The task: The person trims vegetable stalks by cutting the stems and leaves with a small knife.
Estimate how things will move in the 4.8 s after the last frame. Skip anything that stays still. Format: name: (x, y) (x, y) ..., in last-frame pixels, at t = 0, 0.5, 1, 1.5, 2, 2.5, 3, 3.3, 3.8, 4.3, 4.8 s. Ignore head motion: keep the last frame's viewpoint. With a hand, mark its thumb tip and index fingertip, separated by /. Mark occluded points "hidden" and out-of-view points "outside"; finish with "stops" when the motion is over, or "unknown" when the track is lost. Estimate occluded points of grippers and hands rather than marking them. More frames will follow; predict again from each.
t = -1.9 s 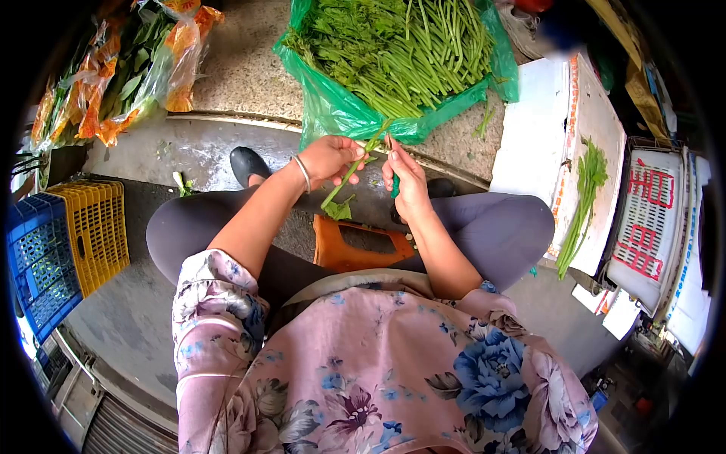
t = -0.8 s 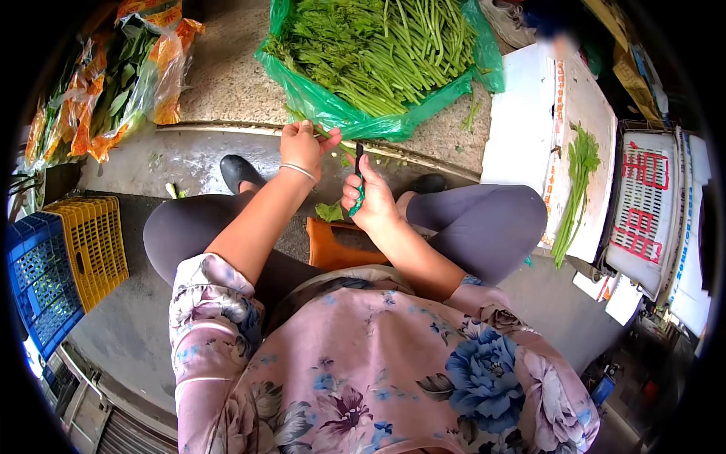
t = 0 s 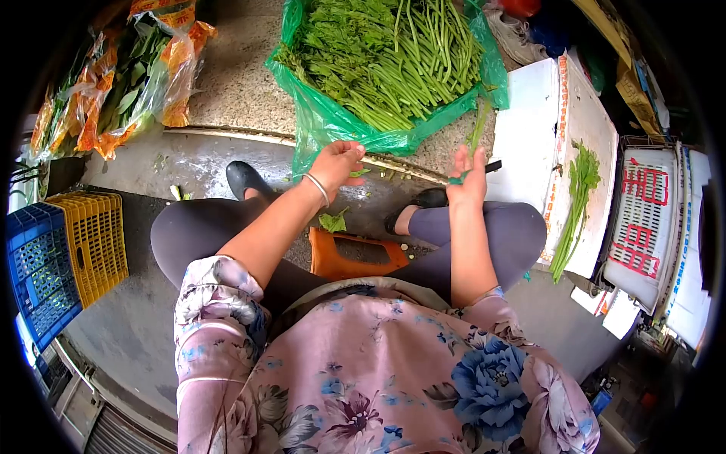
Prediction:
small green-handled knife: (476, 171) (379, 98) (386, 129) (390, 112) (310, 112) (325, 115) (327, 155) (314, 134) (317, 226) (358, 171) (415, 147)
green vegetable stalk: hidden hidden (348, 95) (298, 110) (311, 150) (303, 160) (303, 163) (306, 165) (296, 168) (291, 136) (361, 115)
left hand: (363, 148)/(360, 149) (350, 142)/(350, 141) (335, 104)/(340, 97) (277, 87)/(285, 79) (307, 123)/(306, 120) (299, 138)/(302, 139) (301, 141)/(304, 142) (305, 142)/(306, 144) (288, 132)/(288, 134) (275, 115)/(274, 117) (352, 102)/(348, 103)
right hand: (481, 149)/(472, 148) (368, 102)/(375, 99) (358, 140)/(362, 132) (361, 113)/(361, 107) (307, 122)/(313, 101) (322, 121)/(323, 111) (319, 144)/(317, 129) (314, 136)/(312, 122) (325, 230)/(315, 231) (337, 182)/(348, 176) (392, 152)/(388, 153)

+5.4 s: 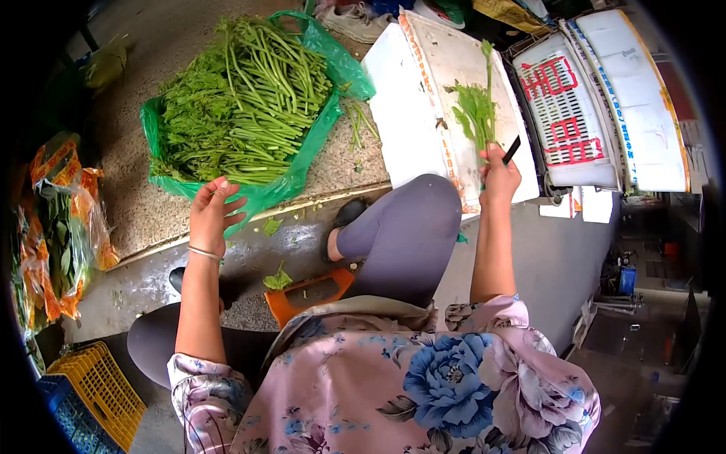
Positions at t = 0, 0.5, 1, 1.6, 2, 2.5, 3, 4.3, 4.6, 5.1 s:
small green-handled knife: (507, 155) (507, 136) (411, 170) (299, 220) (286, 243) (238, 239) (276, 273) hidden (295, 130) (263, 134)
green vegetable stalk: (490, 104) (474, 155) hidden hidden hidden hidden hidden hidden hidden hidden
green vegetable stalk: hidden hidden hidden (273, 182) (254, 202) (249, 228) (239, 233) (503, 172) hidden hidden
left hand: (225, 182)/(226, 181) (224, 195)/(225, 195) (200, 205)/(202, 203) (234, 204)/(236, 196) (220, 214)/(221, 206) (227, 238)/(223, 233) (215, 238)/(216, 237) (245, 217)/(247, 214) (239, 215)/(242, 211) (229, 221)/(229, 219)
right hand: (491, 146)/(490, 146) (484, 130)/(487, 123) (264, 156)/(271, 153) (282, 223)/(281, 226) (269, 247)/(275, 251) (216, 214)/(220, 224) (255, 265)/(255, 272) (512, 159)/(518, 153) (283, 135)/(283, 136) (256, 143)/(263, 136)

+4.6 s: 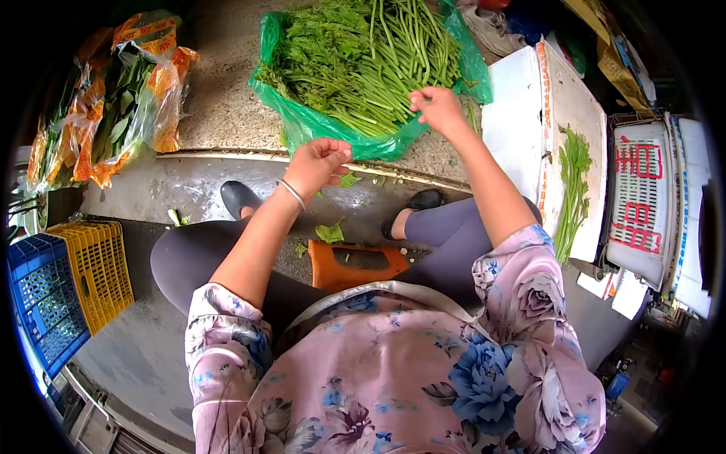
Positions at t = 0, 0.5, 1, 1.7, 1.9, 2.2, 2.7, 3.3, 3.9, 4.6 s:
small green-handled knife: (425, 99) (384, 90) (371, 114) (353, 147) (350, 151) (361, 172) (345, 184) (351, 204) (315, 169) (348, 150)
small bunch of green stalks: hidden hidden (353, 137) (318, 160) (317, 163) (303, 159) (307, 188) (295, 215) (303, 220) (302, 218)
left hand: (347, 150)/(348, 148) (333, 151)/(332, 150) (334, 130)/(340, 127) (317, 144)/(319, 142) (319, 152)/(318, 147) (302, 145)/(300, 140) (314, 181)/(312, 177) (298, 212)/(303, 206) (306, 215)/(313, 209) (306, 212)/(312, 207)
right hand: (414, 98)/(411, 99) (374, 95)/(382, 92) (354, 119)/(353, 122) (331, 154)/(331, 153) (327, 159)/(329, 158) (340, 179)/(345, 182) (333, 164)/(324, 159) (340, 180)/(328, 180) (314, 174)/(313, 154) (341, 155)/(344, 141)

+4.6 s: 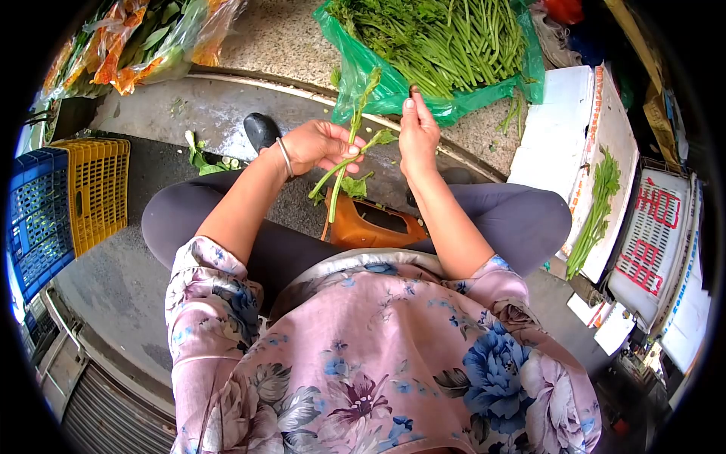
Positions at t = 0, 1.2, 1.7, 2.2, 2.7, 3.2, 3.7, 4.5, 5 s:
small green-handled knife: (412, 100) (375, 165) (404, 161) (410, 142) (466, 81) (446, 63) (465, 67) (387, 145) (381, 181)
small bunch of green stalks: (349, 153) (357, 112) (365, 106) (375, 103) (366, 97) (360, 87) (377, 90) (335, 135) (332, 145)
green vegetable stalk: hidden hidden hidden hidden hidden hidden (445, 75) (372, 123) (357, 128)
left hand: (357, 147)/(362, 145) (360, 96)/(353, 94) (373, 97)/(367, 93) (386, 107)/(381, 102) (376, 94)/(373, 91) (372, 86)/(369, 83) (387, 86)/(387, 82) (341, 124)/(348, 124) (338, 151)/(339, 151)
right hand: (406, 101)/(408, 91) (371, 170)/(368, 166) (392, 157)/(390, 167) (396, 145)/(403, 140) (457, 78)/(460, 74) (438, 64)/(440, 64) (447, 71)/(442, 71) (373, 133)/(364, 130) (372, 150)/(362, 149)

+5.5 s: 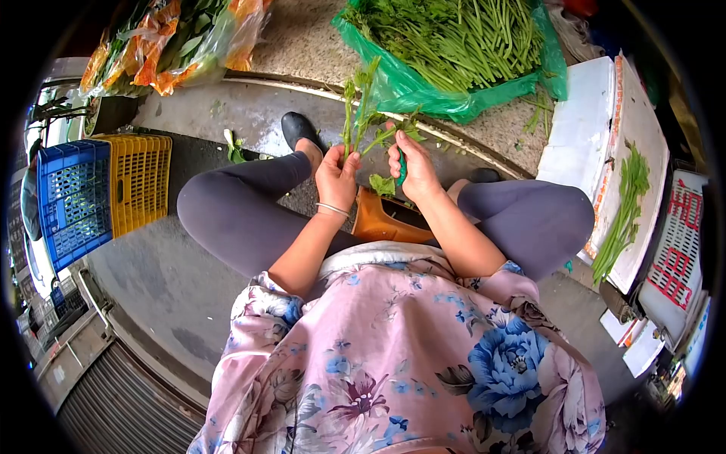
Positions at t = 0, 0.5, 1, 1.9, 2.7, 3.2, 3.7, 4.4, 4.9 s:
small green-handled knife: (403, 161) (406, 158) (396, 165) (417, 169) (396, 171) (411, 174) (388, 171) (395, 182) (394, 188)
small bunch of green stalks: (351, 134) (349, 135) (348, 139) (349, 146) (357, 147) (342, 148) (338, 149) (327, 142) (333, 138)
green vegetable stalk: (374, 141) (374, 138) (372, 139) (367, 149) (371, 158) (345, 144) hidden hidden hidden
left hand: (357, 154)/(356, 151) (354, 154)/(352, 153) (355, 155)/(352, 153) (355, 158)/(354, 158) (361, 161)/(361, 159) (343, 146)/(346, 143) (337, 141)/(340, 137) (337, 136)/(331, 135) (351, 136)/(341, 137)
right hand: (401, 133)/(388, 130) (408, 132)/(395, 133) (391, 140)/(387, 135) (410, 138)/(406, 138) (381, 138)/(376, 141) (396, 146)/(396, 155) (374, 168)/(370, 170) (400, 155)/(382, 160) (395, 151)/(390, 162)

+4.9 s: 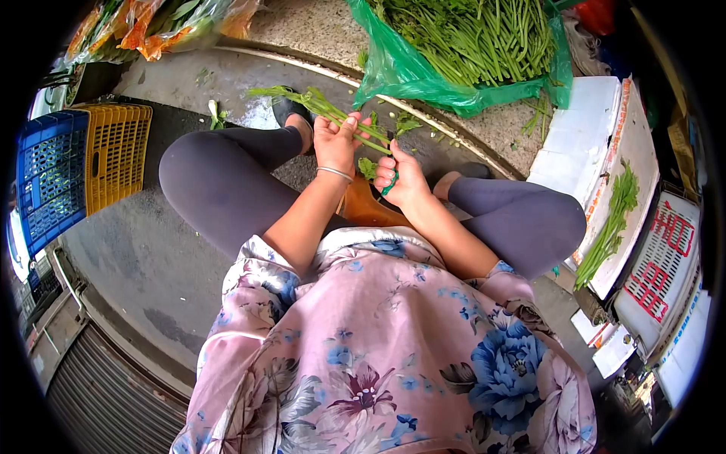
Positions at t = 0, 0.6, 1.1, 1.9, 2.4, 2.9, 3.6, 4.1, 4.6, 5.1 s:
small green-handled knife: (392, 176) hidden hidden (479, 153) (603, 236) (586, 129) (491, 35) (458, 72) (422, 109) (405, 164)
small bunch of green stalks: (334, 118) (356, 116) (410, 129) (433, 105) (609, 174) hidden hidden hidden hidden hidden
green vegetable stalk: hidden hidden (635, 259) (632, 284) hidden hidden hidden hidden hidden hidden
pair of leafy green stalks: hidden hidden hidden hidden hidden hidden hidden (422, 68) (382, 84) (354, 101)
left hand: (354, 117)/(343, 117) (373, 124)/(362, 119) (425, 136)/(420, 129) (454, 128)/(452, 120) (487, 181)/(486, 170) (426, 119)/(421, 102) (400, 106)/(400, 90) (419, 75)/(419, 73) (374, 100)/(370, 96) (357, 104)/(357, 104)
right hand: (398, 138)/(391, 149) (389, 145)/(390, 146) (624, 250)/(621, 248) (465, 160)/(474, 145) (597, 220)/(598, 213) (575, 116)/(572, 109) (470, 25)/(476, 27) (437, 55)/(441, 62) (429, 84)/(410, 83) (397, 140)/(391, 144)

